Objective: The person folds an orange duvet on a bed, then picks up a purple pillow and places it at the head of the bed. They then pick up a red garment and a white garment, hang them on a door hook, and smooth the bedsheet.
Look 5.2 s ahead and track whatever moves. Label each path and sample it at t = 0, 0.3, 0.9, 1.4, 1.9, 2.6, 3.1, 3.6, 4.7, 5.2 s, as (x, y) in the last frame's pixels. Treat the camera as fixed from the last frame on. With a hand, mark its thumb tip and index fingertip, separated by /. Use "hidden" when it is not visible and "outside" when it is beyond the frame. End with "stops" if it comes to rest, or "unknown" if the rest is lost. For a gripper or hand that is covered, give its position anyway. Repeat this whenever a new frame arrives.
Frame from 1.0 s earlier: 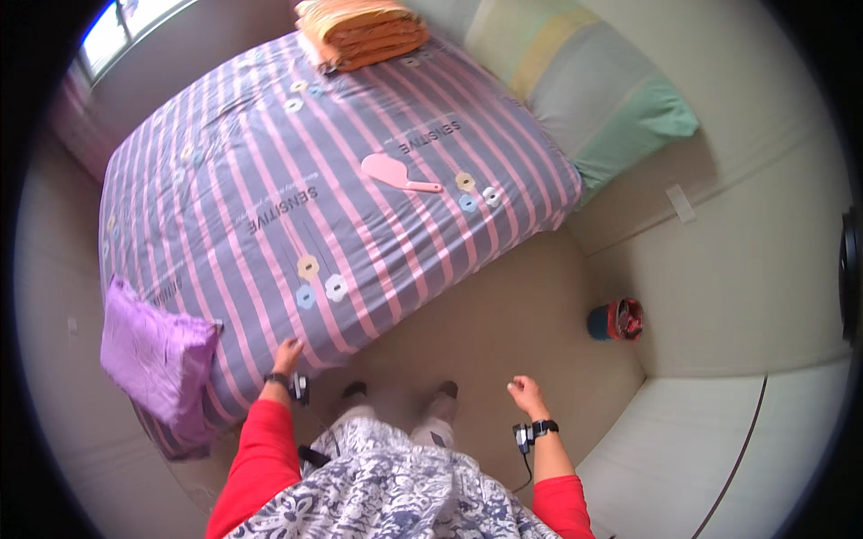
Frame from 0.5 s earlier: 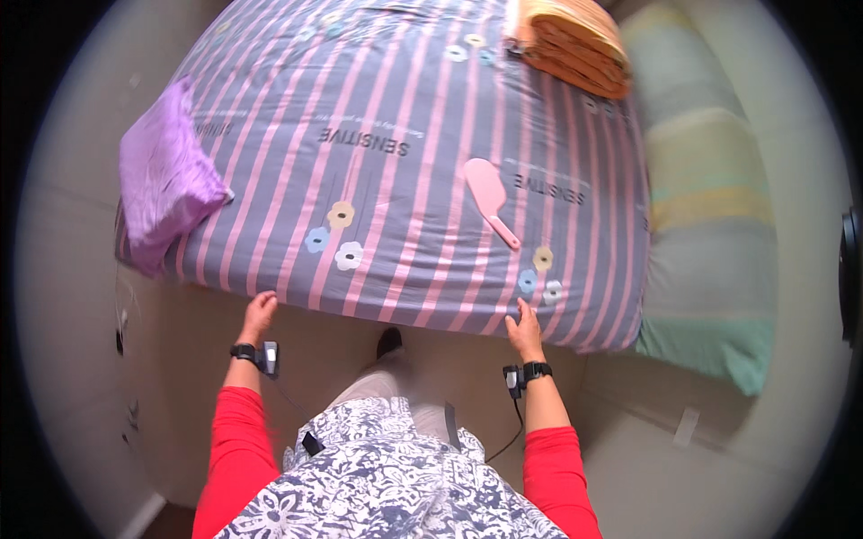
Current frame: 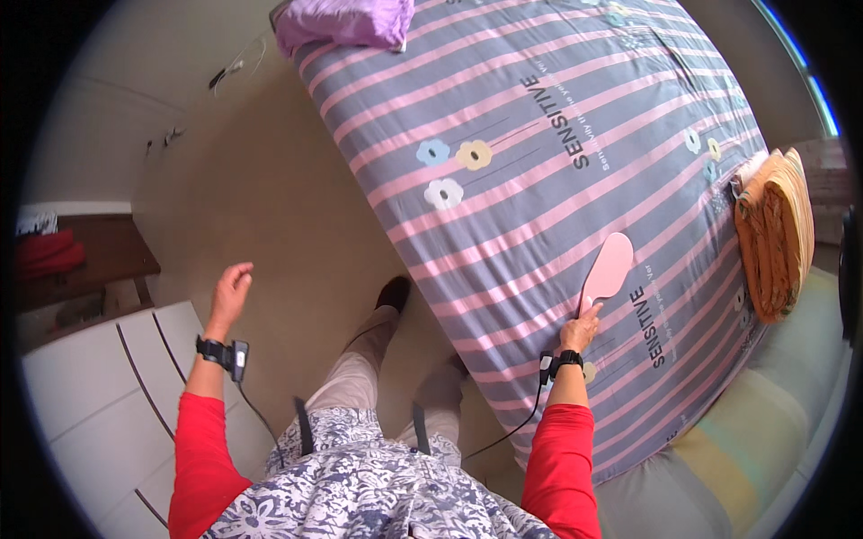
pink bed brush: (605, 274) (505, 188) (525, 355) (472, 417) (324, 244) (222, 11) (211, 27) (226, 29) outside outside
purple pillow: (348, 22) (348, 22) (348, 22) (348, 22) (348, 22) (348, 22) outside outside (424, 2) (424, 2)
left hand: (248, 274)/(249, 263) (304, 335)/(307, 325) (352, 336)/(354, 326) (287, 315)/(289, 306) (186, 211)/(192, 207) (139, 149)/(146, 151) (209, 51)/(211, 54) (216, 48)/(218, 51) outside outside
right hand: (574, 316)/(598, 304) (532, 251)/(536, 232) (534, 402)/(534, 383) (504, 421)/(506, 413) (382, 257)/(386, 255) (248, 32)/(255, 36) (293, 10)/(320, 7) outside outside outside

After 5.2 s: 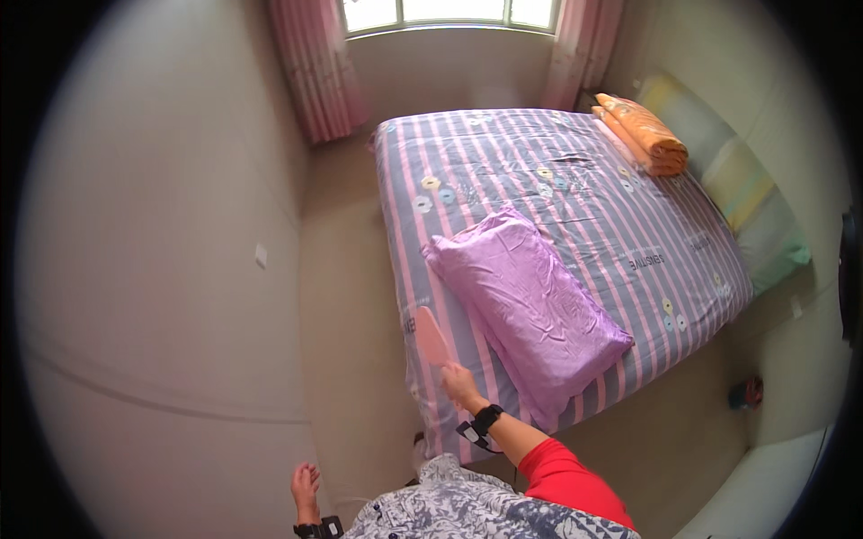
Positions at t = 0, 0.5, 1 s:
pink bed brush: (433, 344) (429, 242) (553, 232)
left hand: (304, 467)/(306, 461) (278, 343)/(283, 343) (302, 249)/(307, 251)
right hand: (440, 370)/(437, 370) (430, 270)/(433, 265) (542, 244)/(541, 250)

